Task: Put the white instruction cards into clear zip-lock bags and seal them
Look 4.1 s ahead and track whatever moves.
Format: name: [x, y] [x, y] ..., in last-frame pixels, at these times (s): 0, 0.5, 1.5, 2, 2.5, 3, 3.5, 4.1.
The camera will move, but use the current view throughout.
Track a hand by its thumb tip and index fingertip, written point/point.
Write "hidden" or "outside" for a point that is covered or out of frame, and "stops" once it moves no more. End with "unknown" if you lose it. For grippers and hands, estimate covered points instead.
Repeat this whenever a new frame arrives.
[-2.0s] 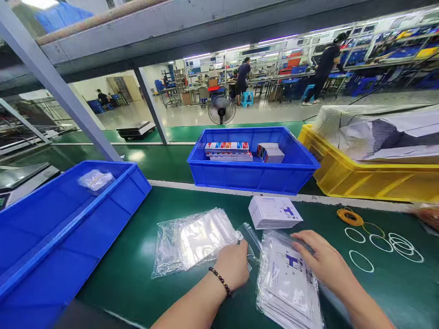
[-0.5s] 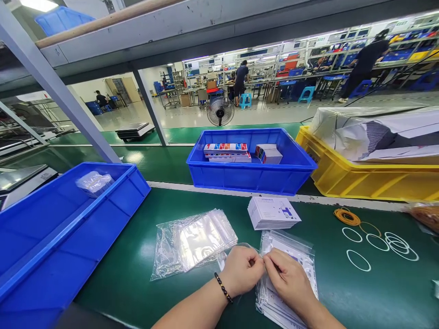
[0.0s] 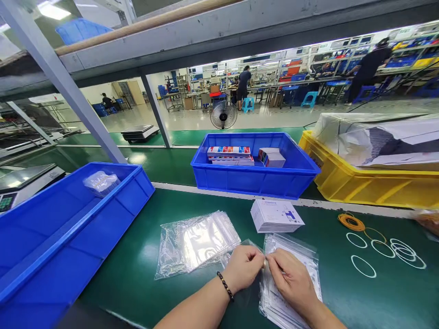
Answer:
clear zip-lock bag: [250, 277] [253, 272] [268, 276] [275, 283] [273, 290] [275, 289] [273, 294] [302, 272]
white instruction card: hidden hidden [278, 211] [284, 239] [265, 302] [269, 301] [269, 305] [296, 282]
left hand: [261, 257]/[257, 270] [256, 253]/[255, 267] [262, 263]/[261, 266] [266, 269]/[268, 274] [270, 259]/[266, 267] [267, 257]/[260, 259] [271, 264]/[265, 268] [237, 233]/[243, 238]
right hand: [268, 257]/[272, 275] [268, 259]/[265, 245] [293, 229]/[291, 217] [310, 232]/[307, 226] [280, 281]/[286, 297] [279, 265]/[268, 247] [269, 262]/[272, 275] [296, 243]/[292, 233]

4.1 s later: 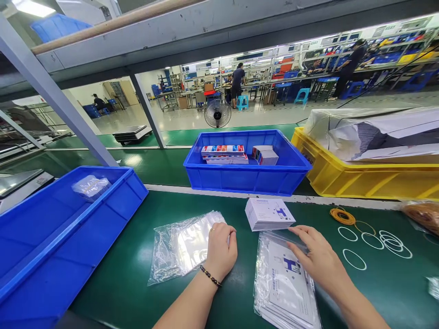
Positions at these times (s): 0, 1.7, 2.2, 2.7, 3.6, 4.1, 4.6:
clear zip-lock bag: [202, 239] [249, 279] [247, 277] [245, 275] [267, 288] [277, 291] [281, 279]
white instruction card: hidden hidden hidden hidden [272, 209] [282, 231] [273, 284]
left hand: [230, 233]/[236, 238] [256, 243]/[263, 256] unknown
right hand: [289, 241]/[285, 230] [266, 262]/[251, 246] unknown

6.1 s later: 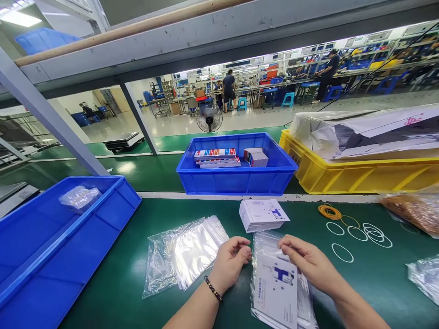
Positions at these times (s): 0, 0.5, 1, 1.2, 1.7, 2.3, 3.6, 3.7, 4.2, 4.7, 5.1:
white instruction card: [278, 289] [280, 282] [281, 280] [281, 280] [281, 280] [281, 280] [281, 280] [281, 280] [281, 280] hidden hidden
clear zip-lock bag: hidden [200, 251] [203, 245] [204, 245] [256, 270] [247, 268] [252, 274] [252, 274] [261, 280] [257, 290] [259, 287]
white instruction card: hidden hidden hidden hidden hidden hidden [264, 211] [264, 211] [271, 225] [257, 301] [259, 296]
left hand: [252, 247]/[251, 246] [242, 245]/[246, 257] [204, 251]/[201, 253] [203, 249]/[203, 254] [261, 266]/[256, 276] [256, 254]/[254, 268] [249, 258]/[250, 264] [250, 260]/[252, 265] [255, 268]/[258, 273] [260, 258]/[255, 265] [258, 253]/[250, 256]
right hand: [279, 245]/[279, 255] [277, 242]/[273, 237] [276, 248]/[272, 249] [272, 252]/[267, 256] [267, 255]/[252, 242] [259, 257]/[261, 271] [283, 226]/[280, 215] [281, 225]/[277, 215] [291, 227]/[291, 221] [268, 270]/[273, 283] [268, 258]/[259, 245]

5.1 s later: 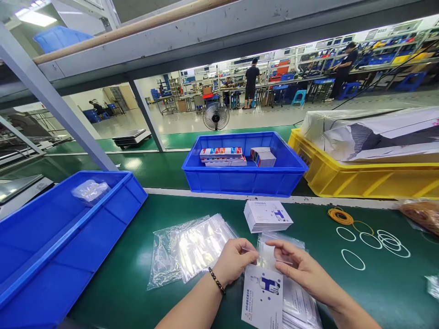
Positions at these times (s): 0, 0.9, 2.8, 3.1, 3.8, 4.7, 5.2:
stack of bagged cards: [294, 292] [294, 292] outside outside [300, 322] [309, 311] [316, 313]
left hand: [263, 254]/[255, 257] [269, 261]/[260, 262] unknown
right hand: [273, 260]/[264, 246] [267, 256]/[270, 269] outside/[285, 297] outside/[291, 307] [299, 314]/[297, 271] [324, 325]/[315, 263] [317, 306]/[310, 264]

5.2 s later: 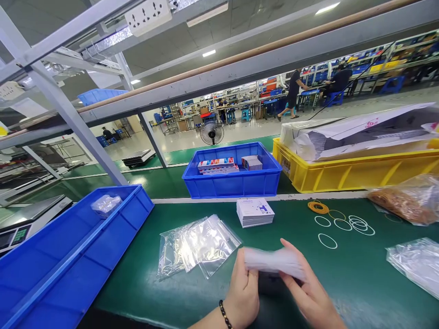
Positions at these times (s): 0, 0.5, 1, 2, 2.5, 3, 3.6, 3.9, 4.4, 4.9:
stack of bagged cards: [273, 262] [272, 256] [273, 267] [275, 264] [263, 193] [248, 187] [251, 193] [248, 190] stops
left hand: [253, 259]/[256, 252] [251, 257]/[250, 242] [250, 263]/[244, 242] [258, 258]/[258, 257] [248, 188]/[247, 187] [241, 181]/[240, 181] [241, 183]/[240, 186] [238, 184]/[237, 182] [239, 208]/[230, 197] [246, 222]/[240, 210]
right hand: [283, 266]/[281, 240] [283, 271]/[284, 239] [283, 276]/[290, 240] [274, 282]/[268, 276] [262, 203]/[260, 202] [251, 197]/[250, 196] [253, 201]/[252, 201] [249, 196]/[248, 196] [269, 209]/[272, 196] [264, 233]/[268, 210]

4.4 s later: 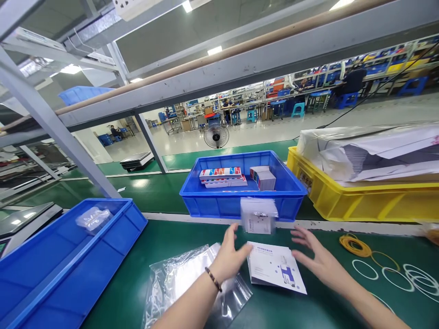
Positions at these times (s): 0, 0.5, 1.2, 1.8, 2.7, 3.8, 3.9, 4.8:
clear zip-lock bag: hidden hidden hidden hidden [220, 289] [213, 282] [214, 286] outside
left hand: [249, 245]/[237, 225] [260, 270]/[251, 245] [249, 209]/[245, 201] [246, 205]/[239, 200] [251, 213]/[247, 206] [233, 300]/[229, 311] [234, 317]/[225, 312] outside/[233, 319]
right hand: [290, 248]/[291, 226] [284, 283]/[287, 246] [265, 210]/[265, 201] [264, 204]/[264, 202] [260, 212]/[261, 205] [313, 271]/[310, 259] [321, 280]/[317, 269] outside

